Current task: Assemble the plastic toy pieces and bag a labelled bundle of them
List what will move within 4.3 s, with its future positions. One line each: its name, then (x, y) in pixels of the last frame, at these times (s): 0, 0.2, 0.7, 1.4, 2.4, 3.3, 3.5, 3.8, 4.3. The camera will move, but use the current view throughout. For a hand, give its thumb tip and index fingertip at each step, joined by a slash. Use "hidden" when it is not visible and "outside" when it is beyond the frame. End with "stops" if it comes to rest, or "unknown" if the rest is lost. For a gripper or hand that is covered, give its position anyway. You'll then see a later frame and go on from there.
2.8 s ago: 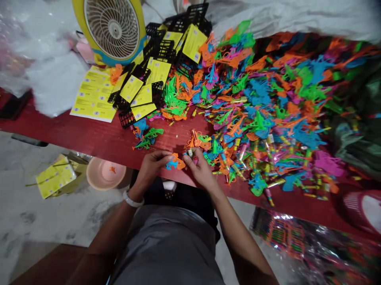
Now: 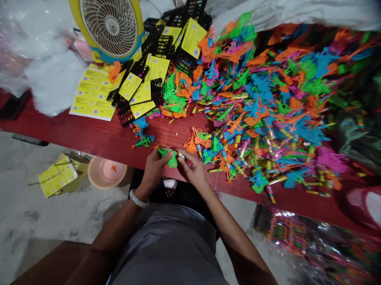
orange toy gun: (190, 145) (190, 145) (190, 145) (190, 146) (170, 153) (170, 154) (169, 157) (249, 119) hidden
green and blue toy gun: (144, 142) (144, 142) (144, 142) (144, 142) (144, 142) (144, 142) (144, 142) (144, 142) (159, 147)
small foil-wrapped toy darts: (184, 158) (182, 160) (180, 165) hidden (186, 159) (181, 159) (179, 165) hidden hidden
left hand: (175, 152)/(174, 151) (175, 151)/(173, 149) (176, 154)/(172, 154) (187, 147)/(185, 141) (178, 153)/(175, 155) (177, 155)/(173, 154) (177, 156)/(173, 157) (160, 145)/(157, 139) (159, 155)/(161, 149)
right hand: (178, 158)/(174, 151) (177, 160)/(173, 152) (179, 168)/(173, 157) (240, 139)/(250, 120) (181, 160)/(180, 151) (180, 160)/(177, 158) (177, 165)/(173, 162) (247, 136)/(253, 127) (192, 112)/(187, 113)

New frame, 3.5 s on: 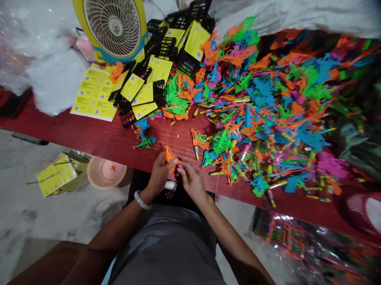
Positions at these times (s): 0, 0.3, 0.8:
orange toy gun: (170, 158) (252, 123) hidden
green and blue toy gun: (145, 142) (145, 142) (160, 149)
left hand: (179, 158)/(174, 159) (161, 146)/(159, 140) (160, 156)/(162, 151)
right hand: (178, 167)/(174, 163) (250, 139)/(256, 130) (194, 114)/(189, 114)

